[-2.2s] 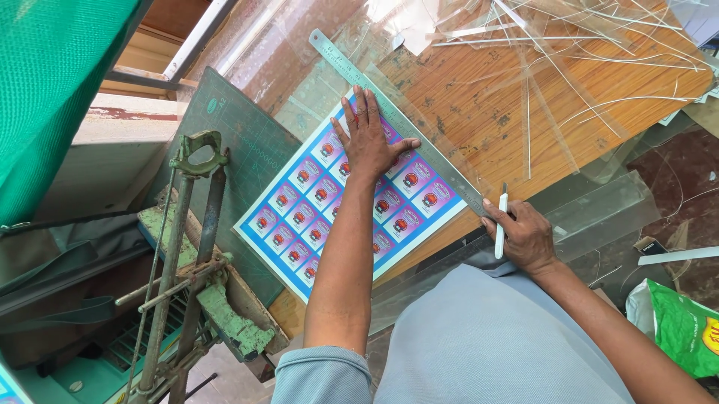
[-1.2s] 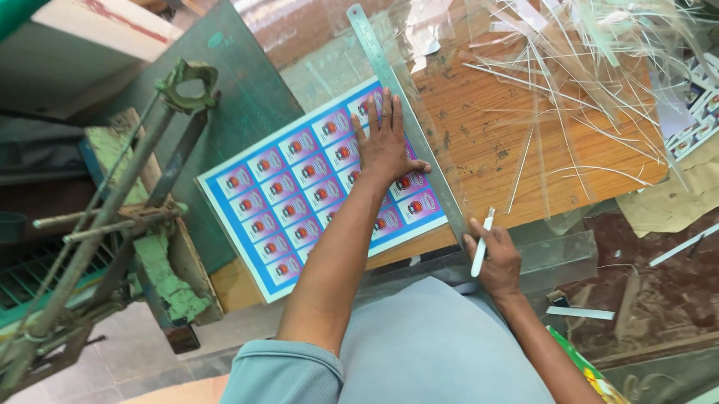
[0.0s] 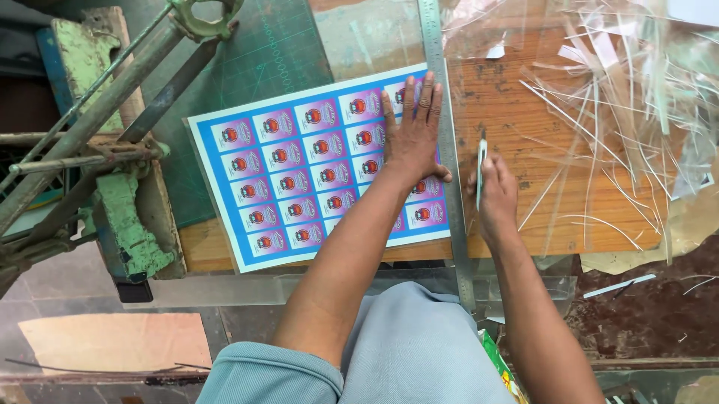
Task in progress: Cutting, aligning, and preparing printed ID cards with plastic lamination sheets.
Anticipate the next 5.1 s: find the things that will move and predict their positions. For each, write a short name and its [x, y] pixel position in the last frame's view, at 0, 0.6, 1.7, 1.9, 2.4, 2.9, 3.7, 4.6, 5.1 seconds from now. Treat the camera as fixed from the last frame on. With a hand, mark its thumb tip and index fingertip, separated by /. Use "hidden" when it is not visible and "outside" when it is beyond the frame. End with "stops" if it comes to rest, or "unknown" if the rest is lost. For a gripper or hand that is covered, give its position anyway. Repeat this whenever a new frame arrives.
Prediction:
laminated blue and pink printed card sheet: [320, 171] [320, 171] [320, 171] [320, 171] [320, 171] [348, 195] [300, 144] [341, 180] [333, 181]
long steel ruler: [449, 151] [449, 151] [449, 151] [449, 151] [449, 151] [448, 137] [504, 152] [400, 147] [403, 142]
white utility knife: [481, 171] [448, 73] [451, 163] [455, 210] [468, 279] [489, 278] [502, 301] [449, 285] [452, 306]
left hand: [447, 184]/[434, 85] [440, 180]/[434, 82] [439, 174]/[433, 80] [439, 181]/[432, 80] [441, 176]/[431, 71] [364, 121]/[346, 83] [214, 144]/[200, 138] [373, 184]/[350, 135] [408, 151]/[384, 65]
right hand: [487, 159]/[476, 158] [444, 79]/[447, 51] [452, 163]/[454, 135] [454, 211]/[455, 185] [466, 282]/[469, 261] [466, 273]/[488, 268] [491, 290]/[495, 287] [441, 282]/[447, 268] [441, 294]/[454, 279]

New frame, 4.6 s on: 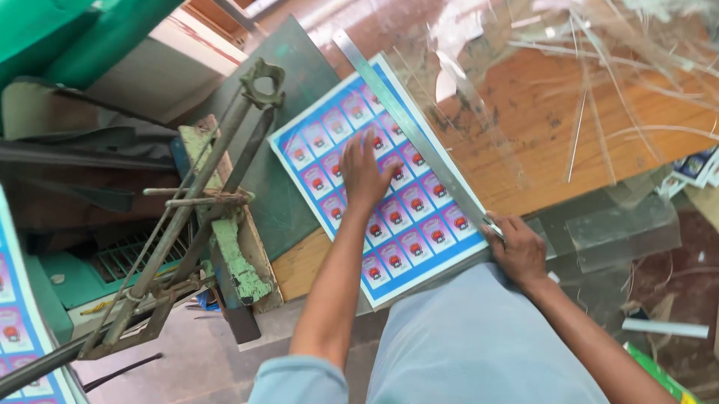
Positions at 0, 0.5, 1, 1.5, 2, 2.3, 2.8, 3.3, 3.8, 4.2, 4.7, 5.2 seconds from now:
white utility knife: [495, 230] [509, 254] [504, 253] [503, 256] [503, 257] [503, 255] [504, 257] [500, 257] [500, 253] [526, 202] [422, 87] [385, 69]
left hand: [400, 164]/[370, 129] [423, 136]/[383, 81] [422, 136]/[380, 78] [424, 139]/[380, 79] [424, 138]/[382, 78] [426, 139]/[384, 78] [426, 138]/[382, 77] [424, 140]/[383, 78] [429, 144]/[389, 88] [430, 146]/[385, 84] [427, 148]/[383, 84] [422, 147]/[380, 85]
right hand: [486, 229]/[488, 215] [496, 247]/[501, 227] [491, 249]/[495, 227] [491, 252]/[495, 230] [490, 251]/[494, 230] [490, 249]/[494, 229] [489, 251]/[494, 231] [487, 251]/[492, 230] [487, 249]/[490, 227] [503, 206]/[519, 191] [421, 92]/[417, 85] [387, 72]/[379, 55]

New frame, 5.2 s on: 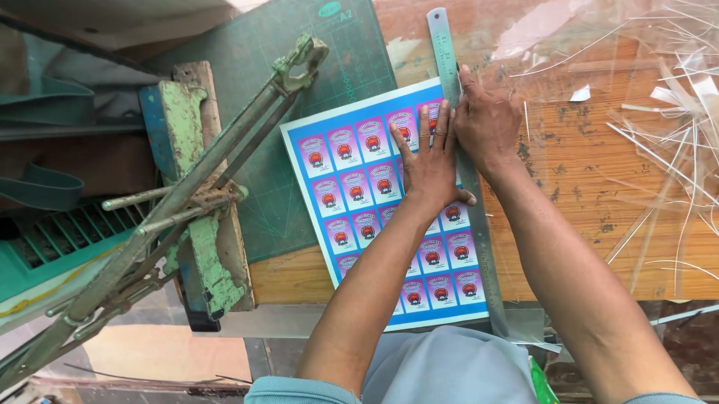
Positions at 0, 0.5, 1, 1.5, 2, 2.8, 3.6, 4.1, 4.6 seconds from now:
laminated blue and pink printed card sheet: [391, 211] [391, 211] [391, 211] [391, 211] [391, 211] [390, 204] [286, 197] [342, 226] [373, 225]
long steel ruler: [467, 174] [467, 174] [467, 174] [467, 174] [467, 174] [466, 179] [541, 196] [546, 185] [503, 172]
white utility knife: [464, 92] [463, 108] [481, 193] [499, 291] [513, 330] [520, 340] [605, 367] [577, 345] [545, 333]
left hand: [473, 209]/[451, 112] [472, 208]/[453, 112] [469, 194]/[453, 102] [470, 195]/[448, 97] [463, 195]/[444, 100] [364, 214]/[301, 210] [251, 304]/[239, 281] [330, 317]/[330, 294] [375, 325]/[374, 319]
right hand: [465, 97]/[463, 69] [456, 113]/[464, 85] [472, 201]/[481, 172] [497, 295]/[500, 268] [501, 336]/[506, 312] [511, 337]/[527, 325] [577, 358]/[571, 349] [551, 348]/[556, 314] [522, 339]/[524, 305]

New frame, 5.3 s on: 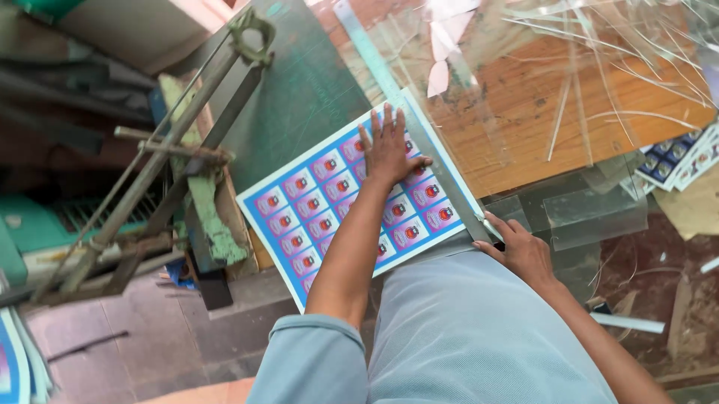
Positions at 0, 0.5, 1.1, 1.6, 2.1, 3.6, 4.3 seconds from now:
white utility knife: [491, 229] [489, 227] [489, 226] [491, 225] [488, 226] [487, 219] [489, 198]
right hand: [476, 247]/[487, 213] [482, 244]/[483, 210] [481, 239]/[480, 208] [483, 239]/[479, 208] [479, 240]/[477, 208] [477, 233]/[476, 201] [481, 202]/[480, 178]

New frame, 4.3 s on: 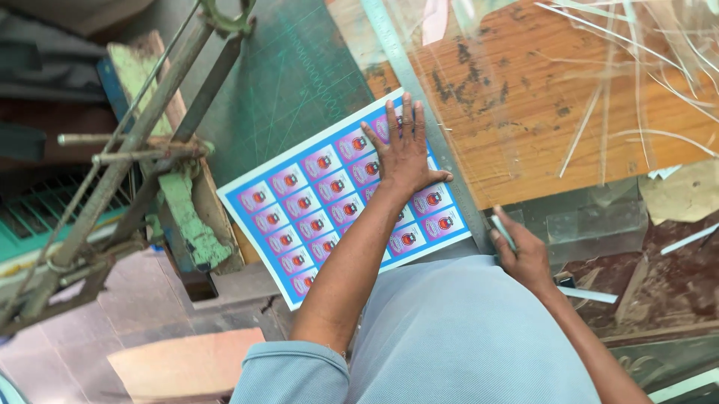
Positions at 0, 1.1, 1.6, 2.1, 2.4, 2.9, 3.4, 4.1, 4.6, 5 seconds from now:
laminated blue and pink printed card sheet: [348, 202] [348, 202] [348, 202] [348, 202] [348, 202] [348, 202] [346, 185] [344, 199] [184, 202] [224, 194]
long steel ruler: [427, 118] [427, 118] [427, 118] [427, 118] [427, 118] [423, 120] [433, 107] [461, 63] [450, 60] [462, 52]
white utility knife: [503, 232] [423, 98] [449, 153] [486, 250] [489, 256] [489, 266] [514, 229] [593, 162] [585, 141] [584, 143]
left hand: [451, 182]/[413, 102] [443, 181]/[414, 102] [443, 177]/[413, 97] [441, 182]/[405, 100] [442, 186]/[405, 105] [425, 183]/[390, 124] [275, 242]/[235, 250] [264, 274]/[257, 272] [201, 358]/[195, 335] [214, 327]/[209, 306]
right hand: [494, 234]/[497, 208] [424, 100]/[420, 77] [449, 158]/[442, 132] [485, 252]/[478, 225] [488, 261]/[480, 232] [487, 272]/[483, 246] [487, 240]/[508, 226] [564, 171]/[594, 163] [550, 166]/[581, 157] [566, 161]/[603, 157]

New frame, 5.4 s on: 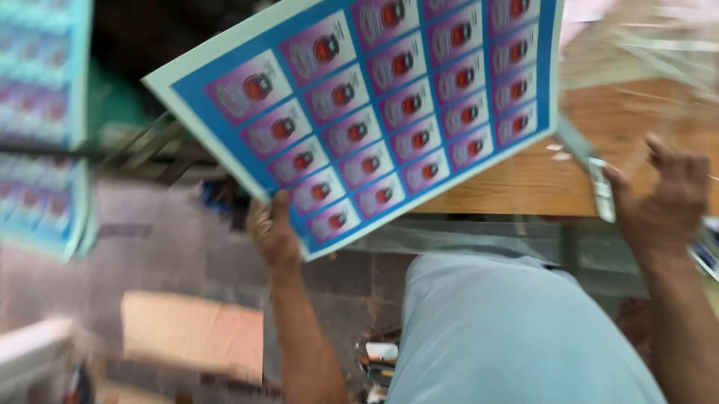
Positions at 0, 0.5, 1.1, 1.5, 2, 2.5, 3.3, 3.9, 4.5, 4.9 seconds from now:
laminated blue and pink printed card sheet: [393, 107] [638, 163] outside outside outside outside outside outside hidden hidden
white utility knife: [602, 190] [602, 190] [602, 190] [602, 190] [602, 190] [602, 190] [651, 132] [574, 105] [566, 98] [708, 98]
clear plastic offcut strip: [524, 149] [524, 149] [524, 149] [524, 149] [524, 149] [524, 149] [524, 149] [524, 149] [533, 114] [490, 66]
left hand: [284, 192]/[283, 184] [513, 97]/[515, 89] [568, 173]/[555, 119] [577, 188]/[566, 129] [628, 193]/[615, 133] [619, 170]/[612, 124] [520, 192]/[520, 139] [523, 165]/[513, 111] [537, 91]/[533, 92] [460, 84]/[463, 76]
right hand: [603, 174]/[648, 154] outside outside outside outside outside [653, 145]/[663, 135] [595, 115]/[572, 102] [596, 106]/[566, 95] [702, 113]/[704, 96]

